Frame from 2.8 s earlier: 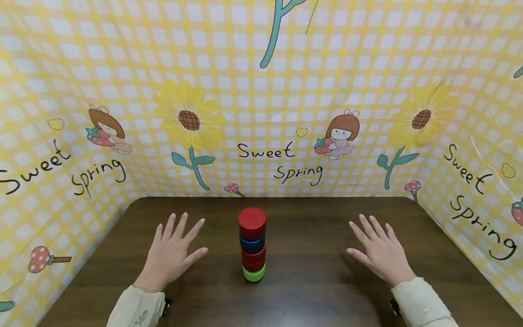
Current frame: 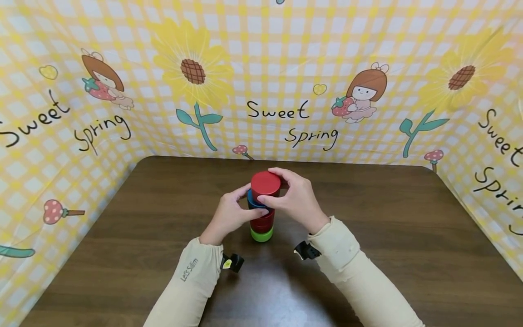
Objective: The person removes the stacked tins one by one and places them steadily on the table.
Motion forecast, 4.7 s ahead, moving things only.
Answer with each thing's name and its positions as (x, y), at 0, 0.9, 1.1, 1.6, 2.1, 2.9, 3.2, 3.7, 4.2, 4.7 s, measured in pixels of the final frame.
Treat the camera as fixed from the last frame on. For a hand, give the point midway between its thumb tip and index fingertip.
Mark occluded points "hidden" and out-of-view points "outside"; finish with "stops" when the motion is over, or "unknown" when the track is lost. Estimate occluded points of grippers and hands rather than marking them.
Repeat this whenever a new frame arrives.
red round tin: (266, 186) (294, 187) (301, 187) (303, 195) (302, 203) (304, 213) (300, 219) (301, 226) (301, 229) (301, 232)
right hand: (255, 184) (282, 184) (289, 184) (291, 192) (290, 201) (292, 211) (288, 217) (289, 225) (291, 227) (290, 230)

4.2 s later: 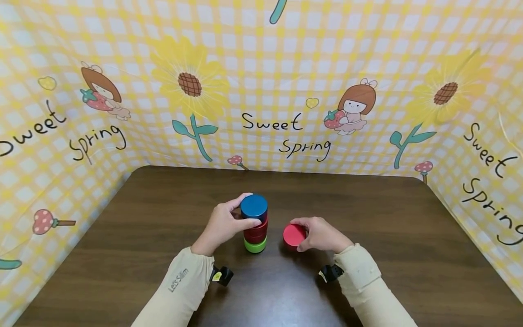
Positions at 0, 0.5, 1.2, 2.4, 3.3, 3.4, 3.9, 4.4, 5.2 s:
blue round tin: (254, 209) (254, 209) (254, 209) (254, 209) (254, 209) (255, 210) (254, 210) (259, 209) (303, 211)
left hand: (248, 205) (248, 206) (249, 207) (245, 211) (247, 217) stops
right hand: (284, 236) (284, 239) (287, 241) (279, 212) (252, 208) (251, 209) (248, 207) (251, 206) (296, 207)

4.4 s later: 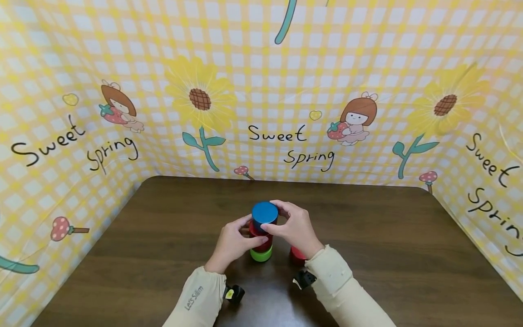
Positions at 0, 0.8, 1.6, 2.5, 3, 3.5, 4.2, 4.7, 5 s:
blue round tin: (265, 216) (308, 219) (337, 230) (325, 246) (325, 248) (328, 250) stops
right hand: (257, 213) (300, 214) (329, 226) (316, 240) (316, 243) (318, 246) (321, 247) (314, 226) (291, 221)

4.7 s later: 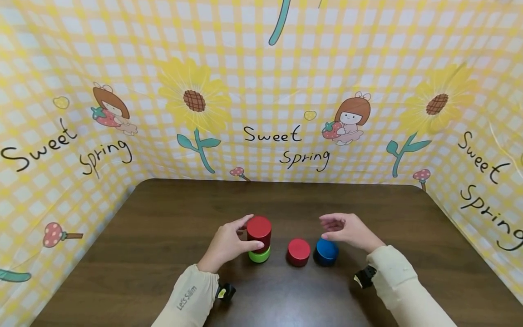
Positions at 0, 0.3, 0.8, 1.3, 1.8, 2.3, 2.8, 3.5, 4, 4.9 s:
red round tin: (259, 231) (259, 231) (259, 231) (261, 229) (272, 227) (290, 231) (323, 235) (357, 240) (356, 243) (357, 252)
right hand: (310, 226) (287, 222) (255, 225) (252, 226) (264, 224) (280, 226) (312, 231) (347, 236) (346, 241) (348, 249)

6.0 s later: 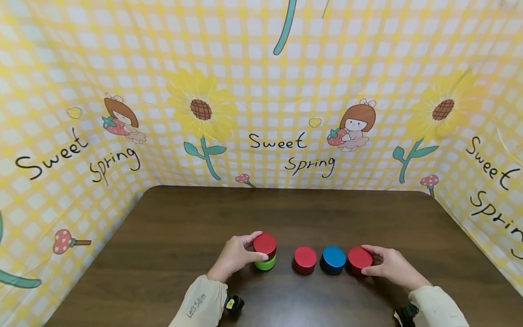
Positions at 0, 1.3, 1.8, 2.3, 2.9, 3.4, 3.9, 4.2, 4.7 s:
left hand: (257, 242) (256, 241) (251, 244) (252, 246) (252, 251) (255, 255) (258, 258) stops
right hand: (350, 257) (340, 236) (315, 238) (289, 237) (265, 240) (254, 241) (251, 241) (253, 243) (255, 243)

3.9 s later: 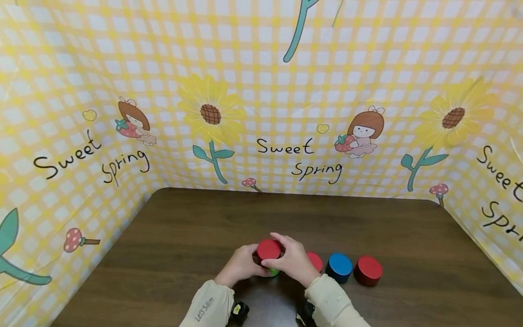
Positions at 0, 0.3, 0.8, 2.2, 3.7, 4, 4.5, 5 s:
red round tin: (269, 252) (270, 252) (273, 252) (287, 249) (318, 254) (329, 255) (341, 259) (357, 261)
right hand: (257, 245) (258, 247) (261, 247) (274, 246) (305, 248) (316, 251) (327, 256) (344, 257)

